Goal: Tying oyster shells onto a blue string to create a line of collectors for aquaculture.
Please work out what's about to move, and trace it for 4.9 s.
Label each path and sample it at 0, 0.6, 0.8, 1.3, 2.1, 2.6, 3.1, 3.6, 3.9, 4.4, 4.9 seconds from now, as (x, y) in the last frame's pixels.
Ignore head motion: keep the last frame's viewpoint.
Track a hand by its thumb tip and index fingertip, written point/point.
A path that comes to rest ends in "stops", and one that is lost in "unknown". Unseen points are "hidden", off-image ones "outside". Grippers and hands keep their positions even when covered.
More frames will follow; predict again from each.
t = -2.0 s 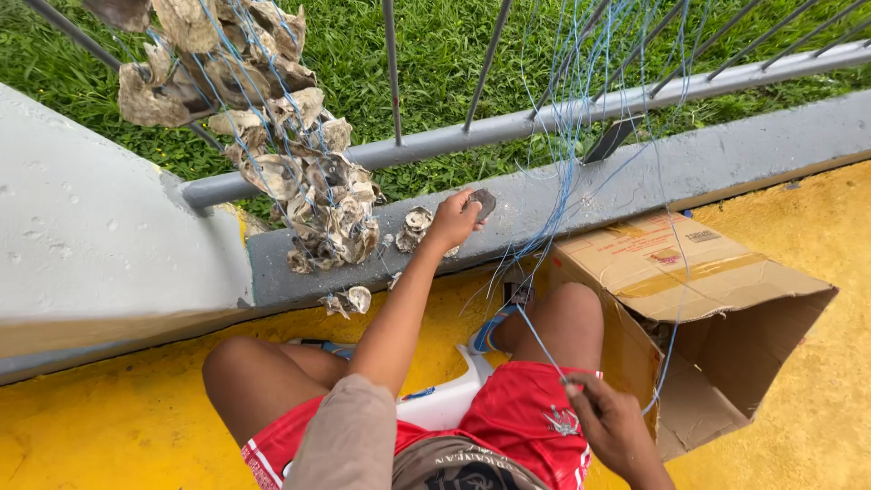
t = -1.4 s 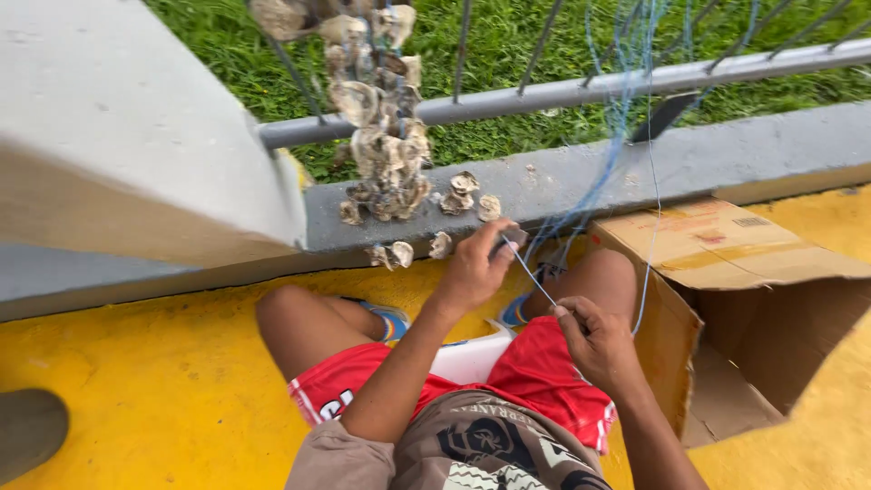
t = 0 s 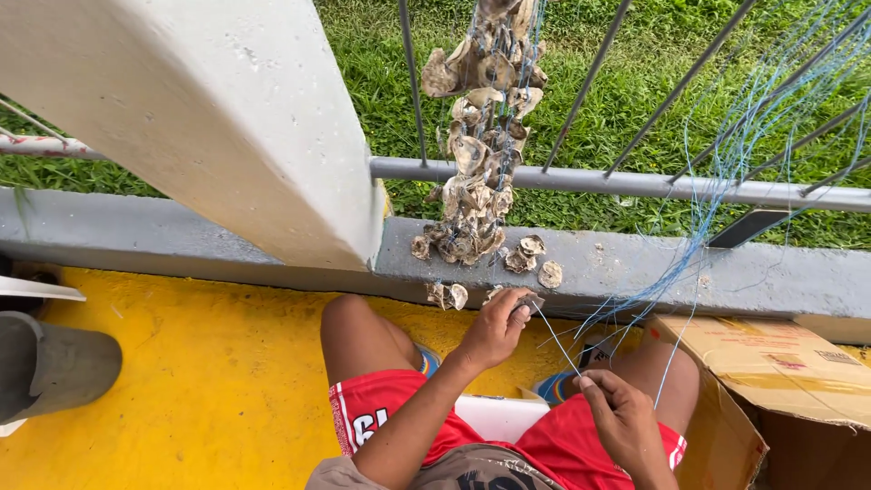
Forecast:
dark flat disc: (528, 305) (535, 307) (535, 307) (532, 309) (531, 309) (529, 310) (526, 309) (528, 310) (528, 311) (534, 376) (536, 390)
blue string: (561, 346) (558, 345) (559, 347) (556, 347) (549, 356) (550, 354) (546, 356) (543, 356) (541, 358) (655, 369) (559, 396)
left hand: (528, 308)/(531, 293) (534, 309)/(537, 295) (534, 310)/(538, 297) (531, 311)/(535, 300) (530, 314)/(531, 299) (529, 315)/(530, 300) (526, 317)/(528, 298) (525, 319)/(530, 300) (525, 320)/(530, 301) (539, 357)/(540, 355) (533, 372)/(544, 371)
right hand: (586, 383)/(581, 381) (583, 380)/(580, 380) (585, 382)/(582, 383) (580, 382)/(576, 386) (568, 390)/(562, 393) (573, 387)/(564, 391) (568, 385)/(561, 392) (563, 388)/(559, 390) (560, 389)/(555, 395) (559, 351)/(576, 330) (571, 411)/(567, 399)

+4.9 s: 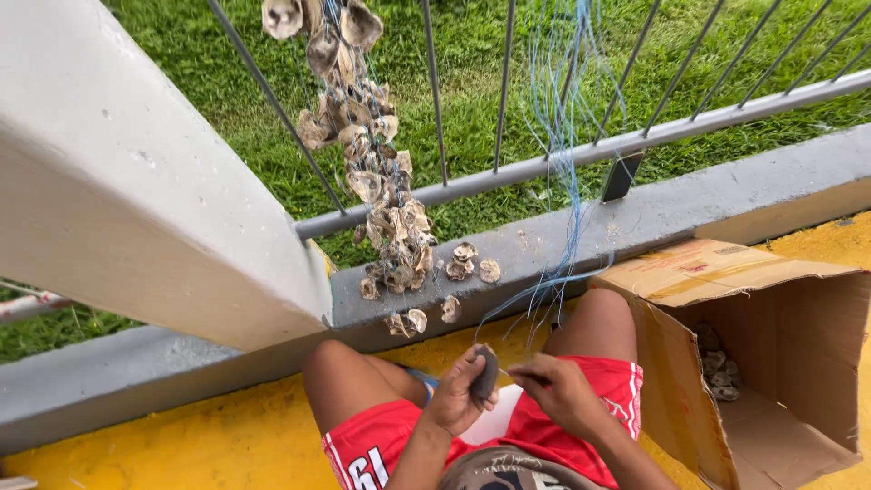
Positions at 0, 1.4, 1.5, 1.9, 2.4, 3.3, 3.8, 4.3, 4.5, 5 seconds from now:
dark flat disc: (483, 373) (451, 131) (458, 138) (460, 133) (476, 136) (462, 142) (439, 135) (427, 120) (440, 124) (465, 126)
blue string: (505, 372) (460, 45) (461, 51) (468, 86) (482, 79) (471, 64) (450, 55) (444, 60) (454, 48) (477, 65)
pale oblong oyster shell: hidden outside outside outside outside outside outside outside outside (485, 8)
left hand: (475, 359)/(485, 355) (437, 112)/(450, 111) (446, 112)/(457, 114) (448, 110)/(458, 115) (464, 111)/(473, 119) (454, 118)/(462, 123) (433, 111)/(441, 117) (414, 94)/(419, 96) (432, 102)/(436, 105) (455, 101)/(464, 104)

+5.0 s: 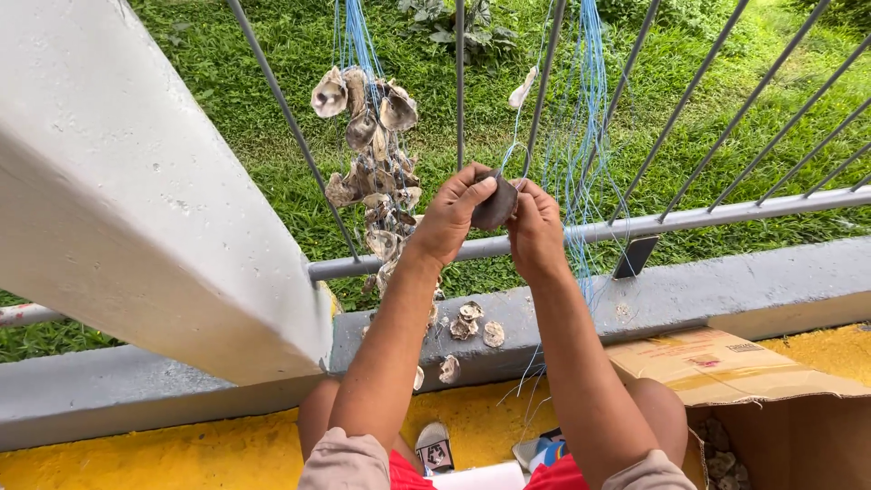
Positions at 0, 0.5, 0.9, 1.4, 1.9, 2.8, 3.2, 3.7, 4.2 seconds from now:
dark flat disc: (494, 200) (505, 175) (491, 169) (515, 181) (510, 183) (503, 179) (505, 186) (533, 194) (541, 190)
blue string: (512, 147) (514, 132) (495, 129) (520, 144) (517, 143) (506, 138) (508, 145) (537, 153) (525, 255)
pale oblong oyster shell: (523, 90) (513, 93) (518, 87) (533, 95) (528, 96) (522, 91) (522, 88) (546, 98) (545, 97)
left hand: (487, 178)/(496, 180) (499, 155)/(503, 159) (485, 158)/(491, 157) (507, 172)/(512, 168) (505, 172)/(511, 165) (493, 169)/(499, 168) (495, 180)/(499, 181) (524, 190)/(529, 191) (523, 187)/(529, 184)
right hand: (510, 189)/(500, 191) (530, 184)/(513, 189) (505, 263)/(498, 274) (517, 292)/(505, 291) (508, 208)/(498, 214) (513, 182)/(504, 173) (512, 191)/(505, 189) (531, 223)/(524, 222) (526, 276)/(519, 278)

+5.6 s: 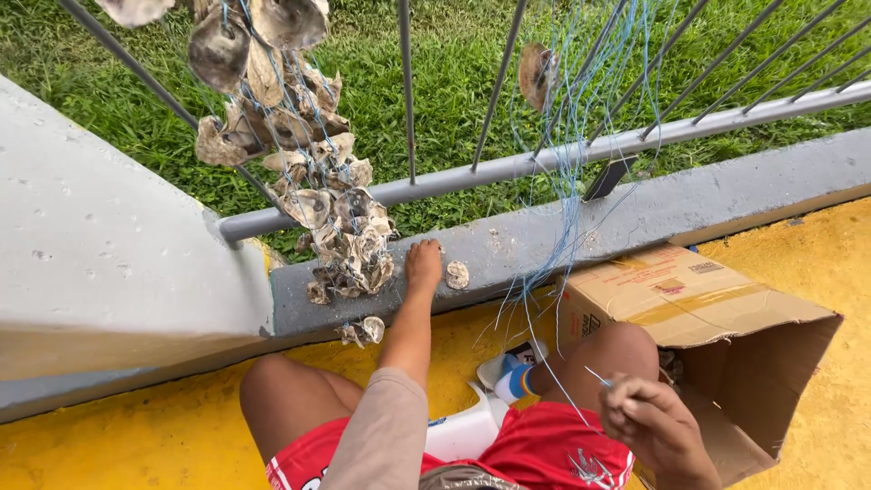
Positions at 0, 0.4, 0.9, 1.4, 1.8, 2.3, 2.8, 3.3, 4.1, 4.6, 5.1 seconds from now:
blue string: (596, 377) (521, 308) (487, 290) (505, 291) (504, 313) (553, 335) (593, 357) (585, 364) (558, 301) (545, 300) (548, 305)
white oyster shell with dark spot: hidden (448, 241) (465, 272) (465, 294) (460, 345) (471, 363) hidden hidden (458, 313) (450, 325) (449, 339)
round beige oyster shell: (457, 275) (457, 275) (457, 275) (457, 275) (457, 275) (457, 275) (457, 275) (465, 282) (480, 296) (482, 315) (480, 330)
left hand: (432, 250)/(434, 243) (433, 242)/(435, 238) (449, 272)/(455, 261) (471, 301)/(461, 286) (461, 334)/(470, 338) (468, 352)/(477, 352) (446, 267)/(443, 266) (459, 256)/(443, 246) (471, 316)/(474, 268) (480, 347)/(476, 296) (484, 368)/(468, 311)
right hand: (632, 404)/(619, 405) (535, 326)/(525, 308) (491, 300)/(490, 299) (476, 311)/(482, 307) (515, 391)/(516, 381) (488, 359)/(475, 331) (554, 375)/(546, 348) (567, 382)/(564, 370) (546, 330)/(533, 326) (506, 313)/(501, 315) (514, 318)/(509, 327)

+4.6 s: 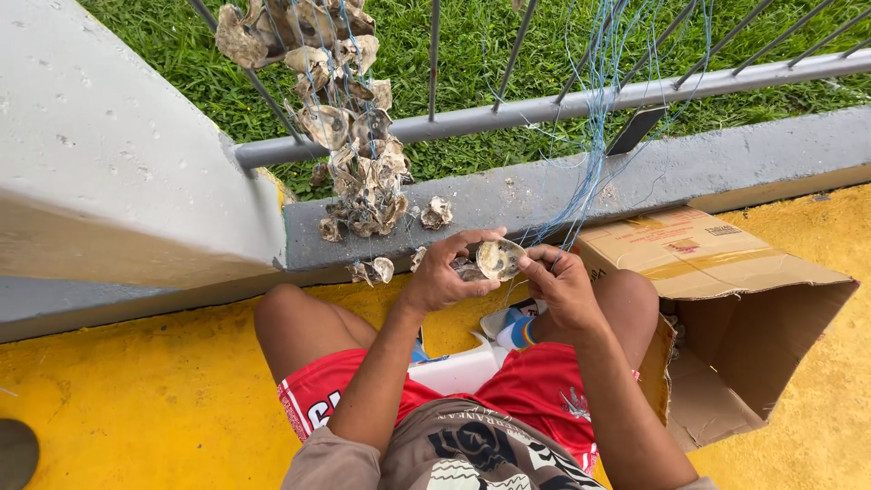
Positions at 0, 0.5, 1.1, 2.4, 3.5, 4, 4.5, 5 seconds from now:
blue string: (565, 249) (570, 249) (586, 235) (599, 336) (593, 316) stops
white oyster shell with dark spot: (467, 269) (465, 282) (478, 300) (482, 310) (484, 305) (485, 302) (480, 291) (481, 287)
round beige oyster shell: (501, 259) (500, 269) (487, 252) (486, 259) stops
left hand: (497, 288)/(497, 237) (502, 302)/(490, 247) (465, 248)/(491, 260) (463, 263)/(493, 265) (481, 272)/(493, 269) (485, 274)/(487, 276) (494, 281)/(472, 284) (497, 282)/(468, 291)
right hand: (524, 261)/(518, 263) (534, 262)/(528, 271) (538, 260)/(522, 261) (533, 277)/(522, 269) (517, 267)/(531, 266) (515, 270)/(531, 268) (515, 262)/(527, 258) (514, 259)/(532, 265)

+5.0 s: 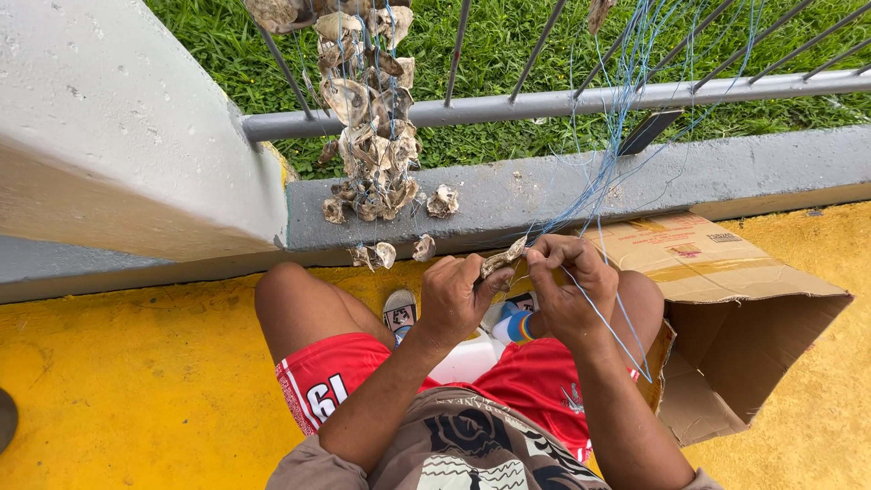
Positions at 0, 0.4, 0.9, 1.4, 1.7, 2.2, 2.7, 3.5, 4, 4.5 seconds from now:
blue string: (606, 320) (605, 320) (600, 322) (601, 295) (585, 302) (606, 311) (594, 307) (571, 327) (564, 329) (509, 238)
white oyster shell with dark spot: (495, 282) (496, 283) (498, 281) (393, 249) (356, 238) (316, 225) (307, 231) (456, 264) (466, 278) (462, 300)
round beige oyster shell: (505, 256) (508, 257) (509, 258) (498, 253) (390, 211) (298, 212) (295, 216) (287, 229) stops
left hand: (513, 277)/(481, 286) (516, 279)/(486, 283) (516, 280)/(486, 283) (491, 269)/(474, 265) (393, 223)/(389, 231) (301, 215)/(300, 226) (288, 218)/(302, 227) (471, 280)/(455, 241) (472, 280)/(475, 260) (457, 278)/(462, 271)
right hand: (531, 255)/(550, 263) (534, 257)/(553, 271) (535, 257)/(553, 272) (529, 256)/(550, 265) (516, 301)/(526, 290) (546, 315)/(555, 304) (540, 315)/(548, 307) (478, 285)/(495, 282) (475, 281)/(488, 273) (480, 291)/(473, 282)

